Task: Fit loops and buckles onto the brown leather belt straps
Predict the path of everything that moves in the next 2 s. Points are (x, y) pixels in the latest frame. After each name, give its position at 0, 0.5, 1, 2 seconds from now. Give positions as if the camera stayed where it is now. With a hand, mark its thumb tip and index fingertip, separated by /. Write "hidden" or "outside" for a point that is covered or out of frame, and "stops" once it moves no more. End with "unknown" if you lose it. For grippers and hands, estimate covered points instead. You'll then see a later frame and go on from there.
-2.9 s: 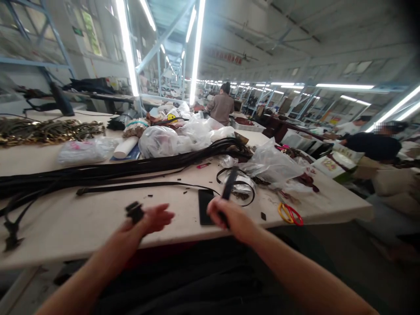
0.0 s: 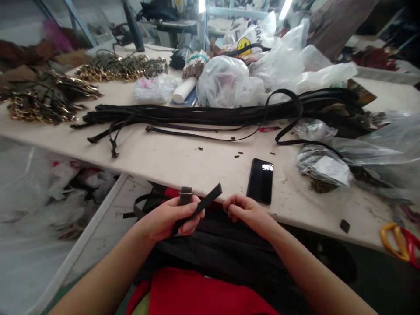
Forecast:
dark leather strap with buckle: (196, 208) (181, 211) (203, 202) (242, 205)
left hand: (198, 204)/(198, 216) (189, 204)/(183, 224) (205, 199)/(206, 210) (247, 204)/(237, 220)

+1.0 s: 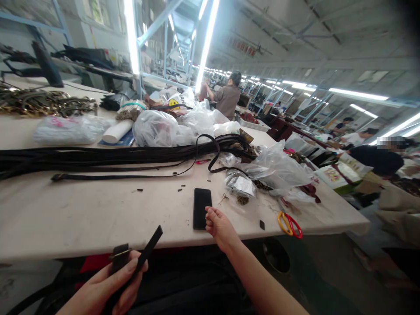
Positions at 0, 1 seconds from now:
dark leather strap with buckle: (136, 262) (174, 249)
left hand: (138, 258)/(142, 271) (177, 246)/(173, 268)
right hand: (209, 207)/(208, 208) (180, 250)/(172, 241)

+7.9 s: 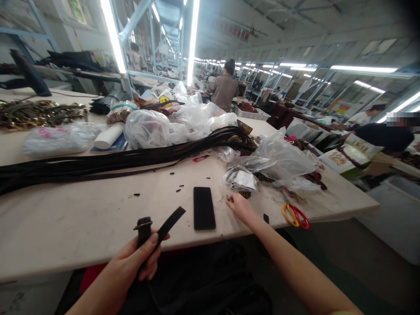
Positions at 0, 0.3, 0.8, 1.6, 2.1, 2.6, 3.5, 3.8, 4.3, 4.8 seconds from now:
dark leather strap with buckle: (156, 241) (166, 247) (164, 257) (162, 255) (173, 270) (226, 309) (153, 260) outside (132, 227) outside
small metal clasp loop: (228, 199) (227, 199) (193, 221) (192, 258) (190, 298) hidden hidden hidden (226, 245) hidden
left hand: (159, 236)/(161, 243) (170, 244)/(171, 250) (166, 249)/(169, 260) (161, 253)/(173, 244) (156, 273)/(152, 264) (185, 264)/(175, 269) (92, 271)/(79, 266) outside unknown
right hand: (226, 204)/(226, 205) (229, 203)/(229, 203) (190, 227)/(191, 233) (165, 268)/(168, 277) (169, 262)/(164, 254) unknown

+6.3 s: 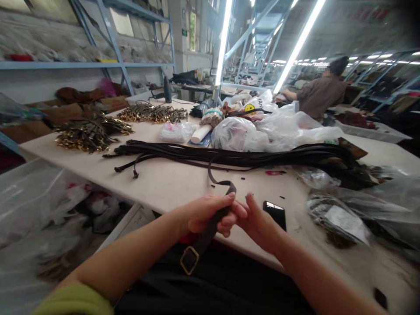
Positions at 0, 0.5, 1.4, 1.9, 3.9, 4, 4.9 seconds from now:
dark leather strap with buckle: (222, 208) (270, 221) (312, 258) (297, 233) outside (397, 273) (259, 237)
left hand: (237, 195)/(245, 218) (250, 262)/(252, 249) (258, 241)/(258, 224) (237, 222)/(239, 209) unknown
right hand: (249, 199)/(224, 205) (297, 174)/(291, 169) (303, 229)/(300, 217) (286, 216)/(288, 205) outside (373, 278)/(353, 295) (332, 231)/(333, 232)

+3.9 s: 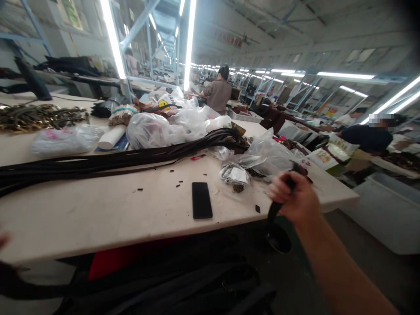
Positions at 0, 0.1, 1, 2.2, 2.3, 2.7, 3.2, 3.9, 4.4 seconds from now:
dark leather strap with buckle: (277, 208) (229, 194) (170, 216) (174, 220) (175, 221) (175, 220) (178, 206) (161, 210) (162, 213)
small metal clasp loop: hidden hidden hidden (231, 183) (231, 184) (228, 184) (195, 194) (176, 206) (175, 207)
right hand: (286, 175)/(280, 185) (220, 203)/(215, 219) (233, 186)/(233, 187) (232, 183)/(233, 184) (233, 182)/(234, 183) (230, 182)/(231, 183) (200, 192)/(200, 194) (180, 206)/(180, 206) (182, 205)/(183, 208)

